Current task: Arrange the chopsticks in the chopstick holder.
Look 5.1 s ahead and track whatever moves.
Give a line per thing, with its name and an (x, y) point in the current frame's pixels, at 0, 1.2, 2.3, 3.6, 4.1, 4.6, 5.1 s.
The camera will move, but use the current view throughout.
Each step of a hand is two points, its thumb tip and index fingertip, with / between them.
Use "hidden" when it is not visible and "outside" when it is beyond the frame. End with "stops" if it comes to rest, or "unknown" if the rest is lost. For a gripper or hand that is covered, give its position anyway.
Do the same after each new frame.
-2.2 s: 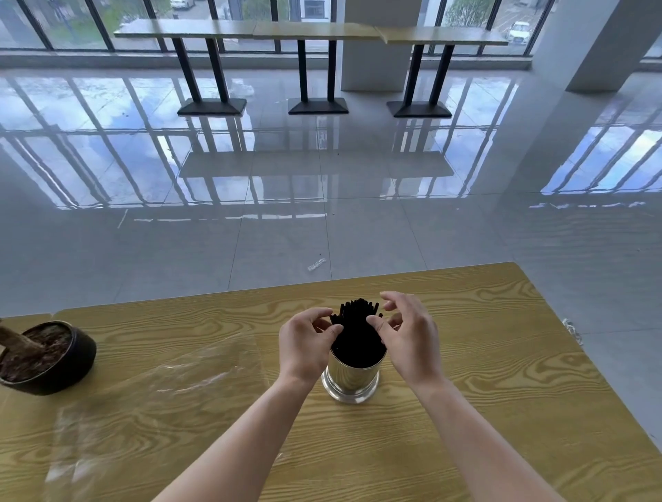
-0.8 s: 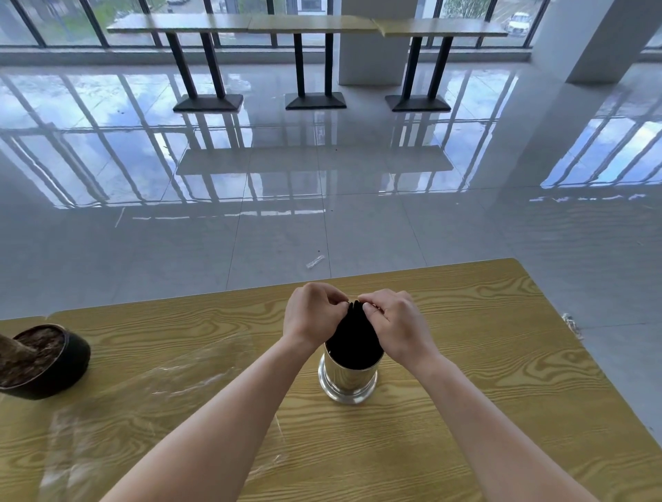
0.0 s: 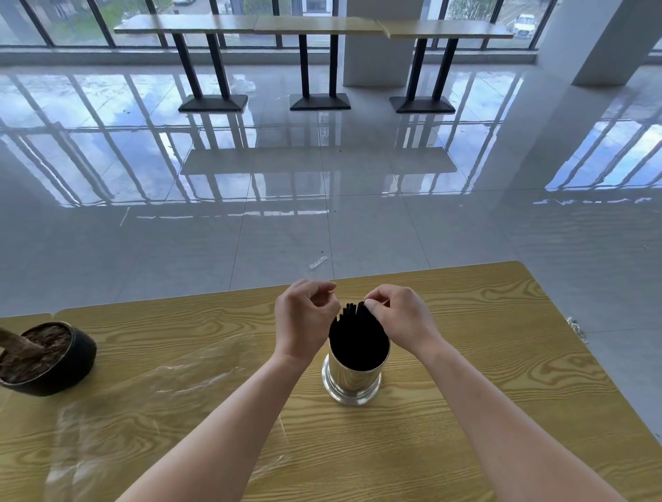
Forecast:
pair of black chopsticks: hidden (356, 296) (297, 271) (400, 284) (391, 316) hidden hidden
left hand: (332, 297)/(336, 289) (353, 286)/(350, 274) (263, 234)/(259, 223) (316, 333)/(304, 324) (342, 336)/(327, 317) (345, 328)/(337, 310) (343, 320)/(337, 306)
right hand: (367, 299)/(363, 304) (362, 281)/(364, 275) (374, 306)/(365, 296) (429, 257)/(429, 245) (390, 301)/(388, 287) (379, 314)/(376, 297) (366, 328)/(364, 313)

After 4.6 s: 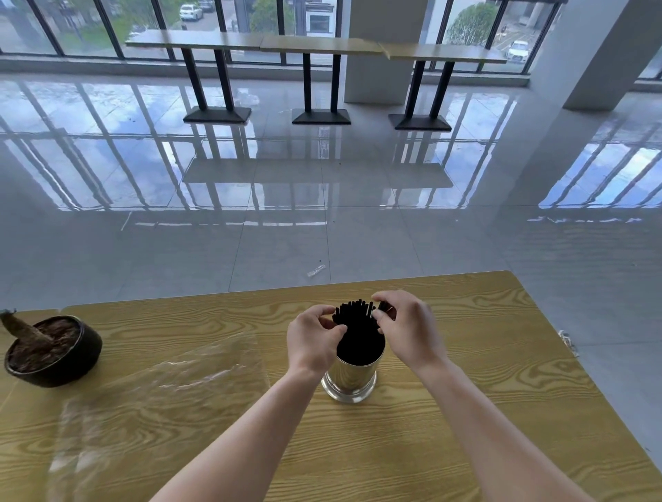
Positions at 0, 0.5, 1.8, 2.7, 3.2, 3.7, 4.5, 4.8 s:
pair of black chopsticks: hidden hidden hidden (309, 263) (339, 285) (353, 282) (385, 286) (396, 310)
left hand: (344, 324)/(336, 308) (343, 317)/(337, 304) (336, 294)/(335, 290) (245, 245)/(235, 241) (262, 267)/(256, 263) (281, 293)/(273, 289) (319, 324)/(313, 322) (334, 334)/(321, 322)
right hand: (376, 312)/(373, 296) (363, 325)/(361, 311) (369, 319)/(365, 306) (356, 298)/(345, 301) (389, 283)/(390, 285) (384, 271)/(377, 270) (401, 275)/(401, 267) (399, 297)/(397, 301)

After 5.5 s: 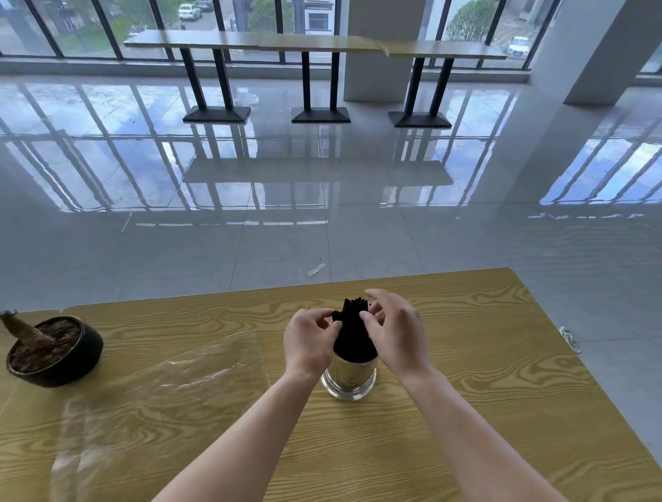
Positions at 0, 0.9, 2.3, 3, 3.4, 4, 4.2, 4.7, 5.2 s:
left hand: (338, 318)/(335, 308) (345, 324)/(346, 310) (348, 323)/(348, 312) (342, 333)/(341, 311) (342, 320)/(340, 299) (336, 319)/(327, 305) (336, 321)/(341, 319) (331, 330)/(331, 329) (338, 329)/(328, 305)
right hand: (363, 315)/(366, 294) (382, 311)/(383, 282) (351, 321)/(348, 310) (346, 322)/(350, 297) (353, 320)/(347, 289) (360, 320)/(369, 292) (357, 317)/(354, 305) (371, 324)/(376, 330) (377, 320)/(369, 313)

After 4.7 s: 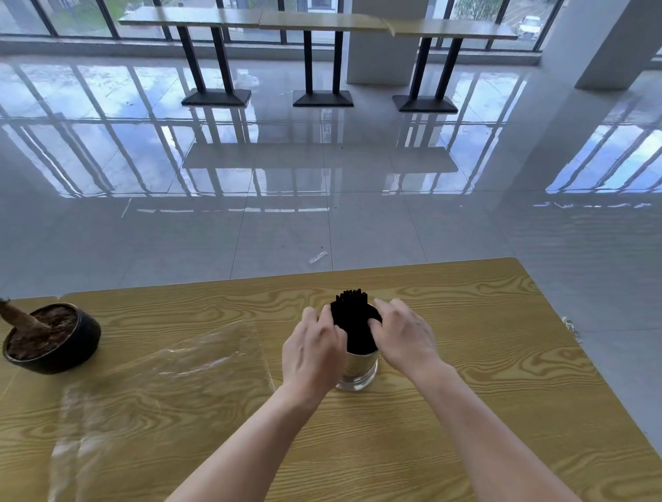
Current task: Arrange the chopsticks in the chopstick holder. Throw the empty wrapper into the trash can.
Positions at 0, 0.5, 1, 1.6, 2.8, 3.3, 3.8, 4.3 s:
clear plastic wrapper: (164, 404) (164, 404) (164, 404) (164, 404) (164, 404) (164, 404) (169, 430) (186, 423)
left hand: (330, 321)/(331, 320) (338, 319)/(328, 295) (322, 321)/(310, 289) (247, 376)/(243, 344) (224, 393)/(221, 358) (127, 460)/(115, 427) (86, 486)/outside (96, 499)/(93, 501)
right hand: (372, 314)/(377, 321) (378, 311)/(370, 303) (371, 311)/(369, 290) (340, 319)/(323, 305) (290, 337)/(286, 315) (255, 397)/(274, 381) (259, 411)/(272, 403) (282, 403)/(284, 406)

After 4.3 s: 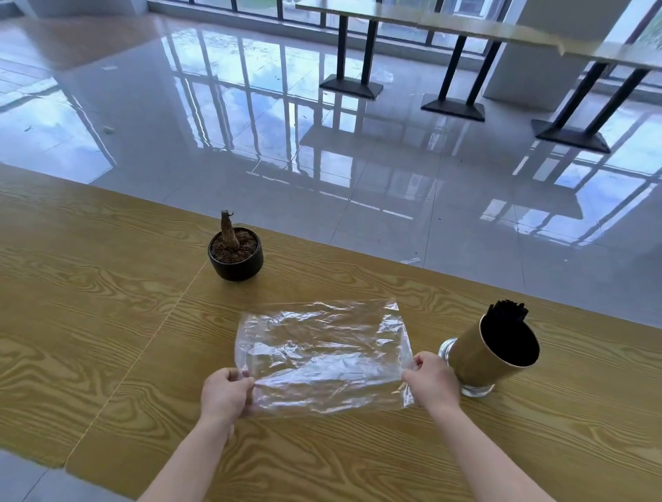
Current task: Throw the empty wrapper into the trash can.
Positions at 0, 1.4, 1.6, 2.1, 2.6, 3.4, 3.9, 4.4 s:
clear plastic wrapper: (324, 357) (301, 358) (294, 359) (291, 373) (278, 371) (235, 365) (168, 415) outside
left hand: (251, 384)/(250, 384) (280, 398)/(288, 381) (289, 372)/(292, 387) (257, 391)/(260, 382) (243, 425)/(252, 397) (199, 384)/(195, 366) (116, 472)/(106, 460) outside
right hand: (410, 375)/(413, 379) (317, 376)/(321, 377) (288, 400)/(292, 389) (330, 368)/(340, 356) (325, 341)/(327, 349) (279, 358)/(283, 355) (222, 399)/(226, 404) outside

